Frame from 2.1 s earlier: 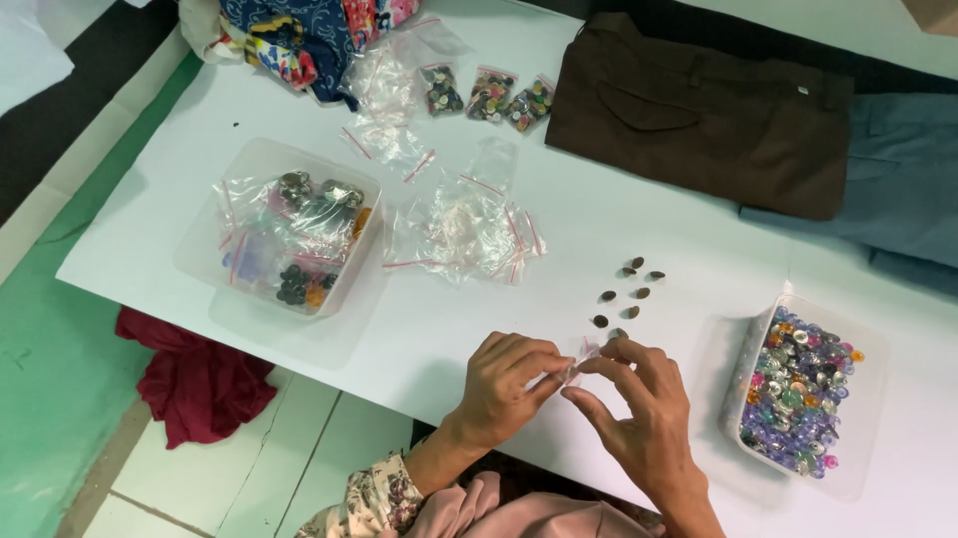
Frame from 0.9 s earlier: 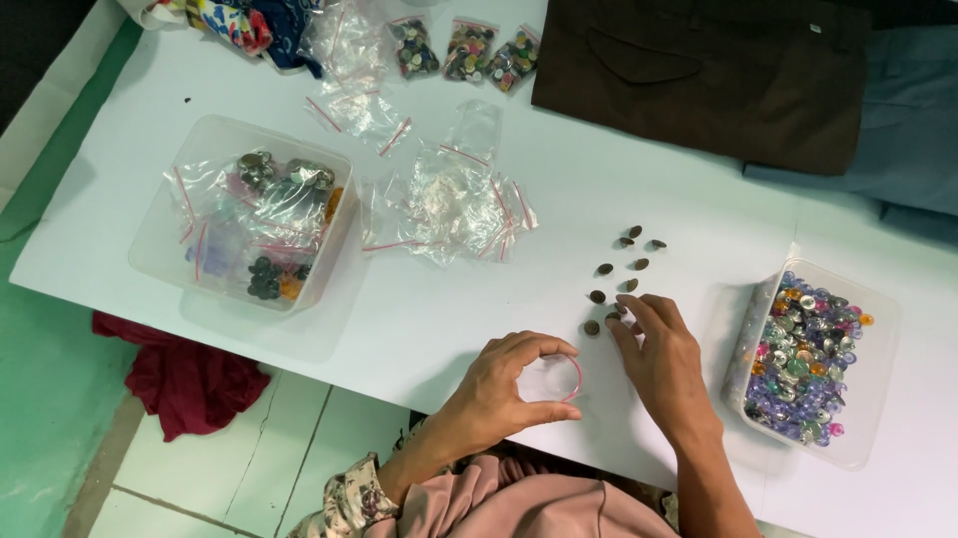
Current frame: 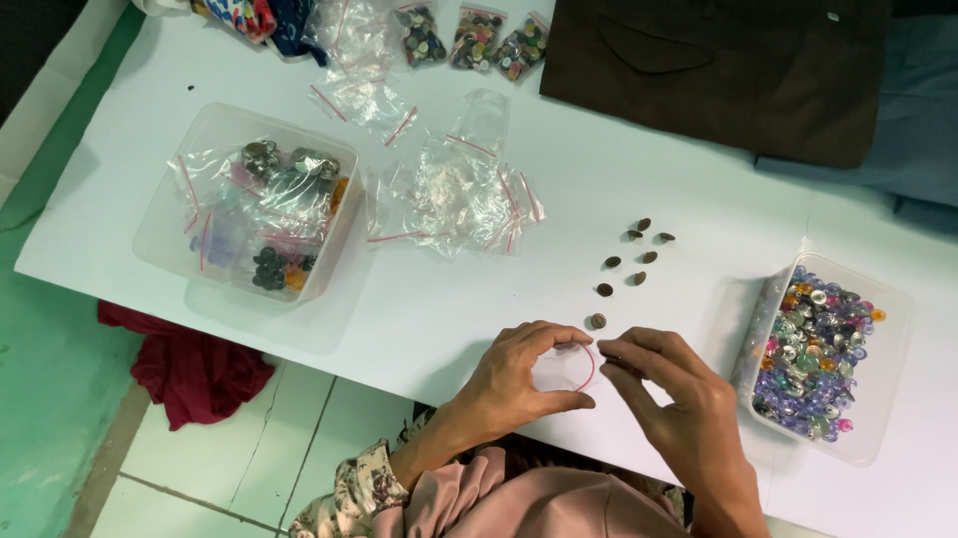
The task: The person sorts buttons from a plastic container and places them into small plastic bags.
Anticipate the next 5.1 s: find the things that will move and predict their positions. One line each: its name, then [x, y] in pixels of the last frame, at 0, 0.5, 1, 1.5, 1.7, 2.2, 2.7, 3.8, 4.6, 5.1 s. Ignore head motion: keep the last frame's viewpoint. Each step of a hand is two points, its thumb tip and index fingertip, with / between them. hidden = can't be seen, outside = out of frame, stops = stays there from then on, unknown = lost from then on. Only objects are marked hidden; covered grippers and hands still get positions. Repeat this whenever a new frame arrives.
small clear zip bag with red seal: [564, 368] [548, 365] [558, 359] [564, 352] [562, 353] [564, 353] [562, 353] [560, 349] [544, 351] [552, 352]
dark metal button: [605, 290] [608, 309] [612, 325] hidden hidden hidden hidden hidden hidden hidden
dark metal button: [638, 278] [638, 278] [638, 278] [638, 278] [638, 278] [634, 283] [567, 355] hidden hidden hidden
dark metal button: [666, 238] [666, 238] [666, 238] [666, 238] [666, 238] [666, 238] [666, 238] [630, 304] hidden hidden
dark metal button: [612, 262] [612, 262] [612, 262] [612, 262] [612, 262] [612, 262] [612, 262] [612, 262] [613, 261] [606, 312]
left hand: [592, 405]/[588, 341] [577, 398]/[573, 331] [586, 393]/[583, 326] [588, 383]/[582, 326] [584, 383]/[582, 324] [587, 383]/[586, 326] [589, 384]/[581, 325] [582, 379]/[581, 321] [568, 381]/[565, 321] [578, 381]/[572, 322]
right hand: [606, 369]/[601, 344] [597, 334]/[595, 284] [604, 338]/[601, 321] [608, 342]/[607, 312] [647, 288]/[657, 253] [641, 290]/[637, 282] [606, 355]/[593, 326] [643, 318]/[633, 305] [612, 270]/[612, 254] [610, 323]/[605, 308]

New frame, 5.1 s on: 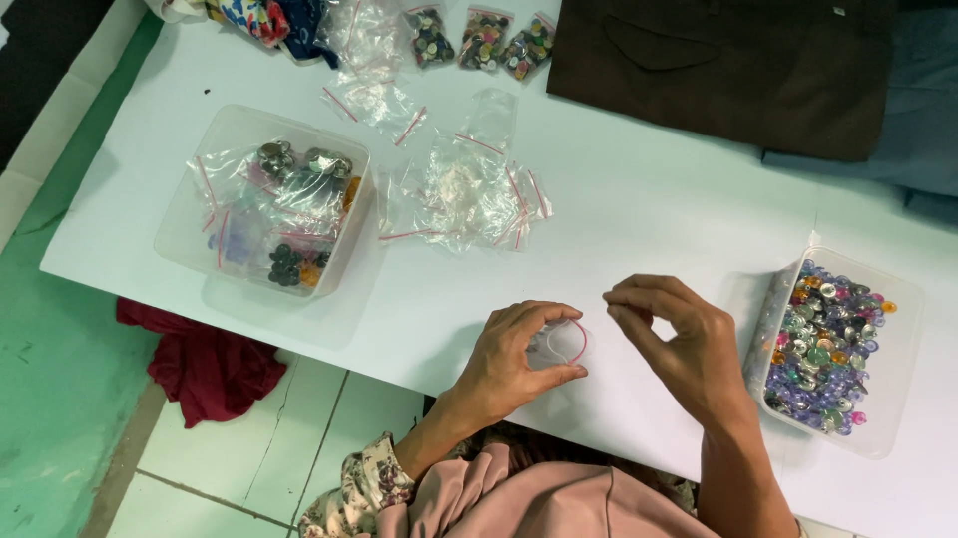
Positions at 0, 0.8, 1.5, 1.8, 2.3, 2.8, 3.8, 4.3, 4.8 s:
small clear zip bag with red seal: [557, 344] [621, 270] [639, 236] [648, 243] [648, 234] [638, 224] [655, 241] [667, 237] [664, 242]
left hand: [583, 372]/[576, 314] [638, 268]/[660, 239] [635, 253]/[638, 234] [629, 272]/[639, 228] [634, 259]/[641, 228] [639, 239]/[636, 230] [636, 248]/[633, 243] [637, 271]/[631, 255] [636, 273]/[629, 263]
right hand: [613, 314]/[609, 299] [634, 286]/[630, 251] [638, 264]/[654, 230] [634, 268]/[663, 219] [639, 258]/[655, 221] [652, 247]/[644, 244] [640, 254]/[644, 245] [642, 249]/[637, 250] [649, 247]/[640, 257]

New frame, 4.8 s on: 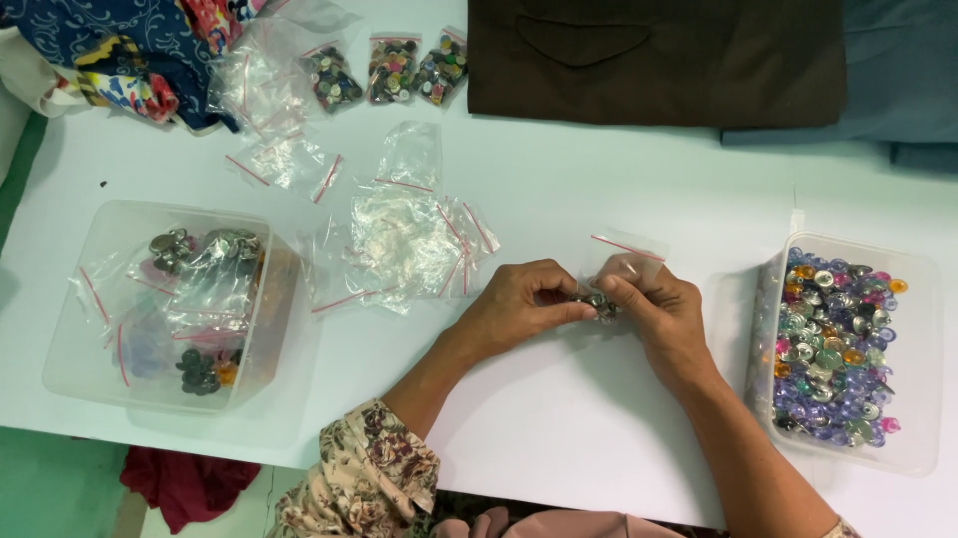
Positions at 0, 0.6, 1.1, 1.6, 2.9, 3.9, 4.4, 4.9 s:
small clear zip bag with red seal: [615, 275] [609, 271] [601, 279] [619, 291] [608, 270] [598, 281] [603, 289] [601, 291]
left hand: [591, 317]/[582, 303] [592, 295]/[588, 284] [595, 313]/[582, 303] [600, 320]/[588, 309] [588, 292]/[583, 282] [582, 287]/[577, 280] [592, 298]/[587, 290] [587, 292]/[586, 283]
right hand: [600, 284]/[594, 295] [591, 293]/[595, 284] [584, 298]/[587, 285] [599, 296]/[598, 294] [591, 290]/[597, 286] [620, 287]/[619, 284] [601, 297]/[601, 288] [583, 311]/[587, 304]

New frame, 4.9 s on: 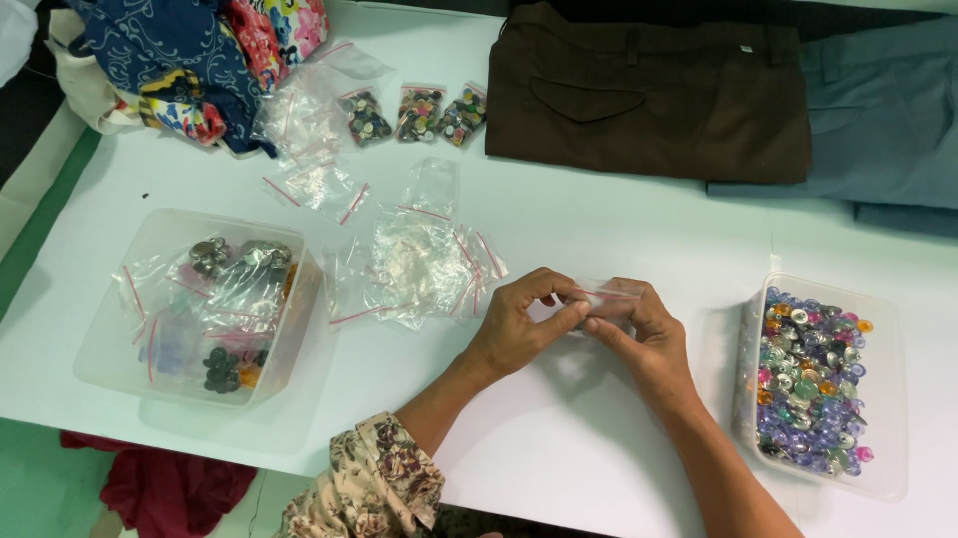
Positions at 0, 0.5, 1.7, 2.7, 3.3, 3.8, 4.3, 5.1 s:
small clear zip bag with red seal: [597, 306] [599, 308] [451, 379] [225, 287] hidden hidden hidden hidden
left hand: [585, 306]/[584, 299] [585, 306]/[583, 297] [447, 368]/[452, 362] [223, 302]/[223, 285] [744, 452]/[741, 439] [750, 380]/[748, 376] [757, 391]/[769, 366] [728, 417]/[736, 376]
right hand: [581, 325]/[585, 319] [571, 332]/[574, 329] [486, 353]/[484, 352] [280, 309]/[265, 296] [838, 444]/[794, 424] [839, 387]/[792, 364] [836, 424]/[811, 356] [841, 431]/[816, 369]

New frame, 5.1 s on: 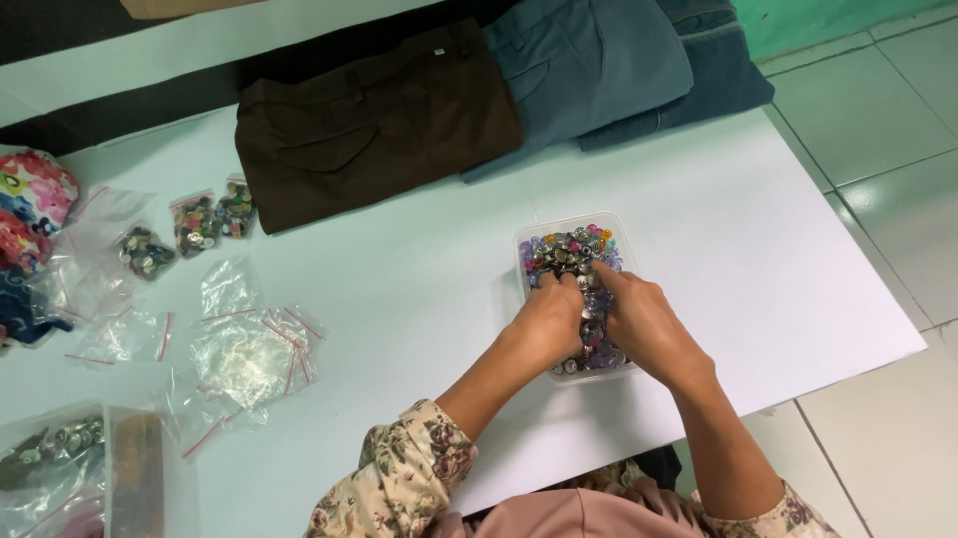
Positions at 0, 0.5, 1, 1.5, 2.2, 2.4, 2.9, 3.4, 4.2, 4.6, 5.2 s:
left hand: [566, 333]/[561, 297] [566, 311]/[596, 252] [562, 287]/[574, 279] [555, 299]/[561, 289] [441, 334]/[441, 322] [433, 334]/[433, 318] [563, 301]/[567, 292] [552, 290]/[561, 289] [440, 376]/[433, 363] [504, 322]/[504, 309] [548, 276]/[550, 274]
right hand: [626, 306]/[598, 266] [626, 285]/[606, 247] [641, 287]/[615, 272] [591, 293]/[590, 290] [460, 324]/[457, 320] [454, 324]/[447, 317] [584, 310]/[581, 297] [584, 306]/[577, 291] [463, 373]/[446, 362] [551, 316]/[534, 305] [572, 296]/[570, 284]

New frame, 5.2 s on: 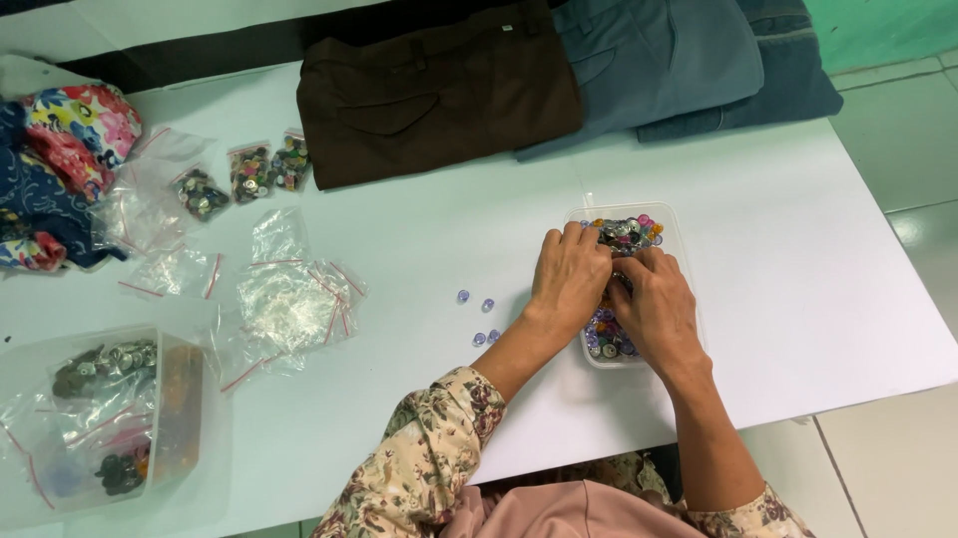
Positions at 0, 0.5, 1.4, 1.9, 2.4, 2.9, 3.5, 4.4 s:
translucent purple button: hidden hidden [509, 260] [471, 271] [466, 281] stops
translucent purple button: hidden hidden [532, 265] [500, 281] [470, 295] stops
translucent purple button: hidden hidden hidden hidden hidden hidden [506, 375] [480, 371]
left hand: [592, 263]/[595, 261] [572, 250]/[570, 248] [505, 265]/[503, 256] [472, 273]/[475, 264] [575, 262]/[580, 264] [576, 262]/[580, 263] [472, 371]/[472, 363] [587, 323]/[589, 319]
right hand: [614, 286]/[614, 274] [609, 257]/[607, 251] [543, 270]/[539, 258] [498, 291]/[492, 278] [595, 295]/[602, 287] [602, 290]/[604, 281] [508, 379]/[497, 367] [612, 324]/[613, 314]

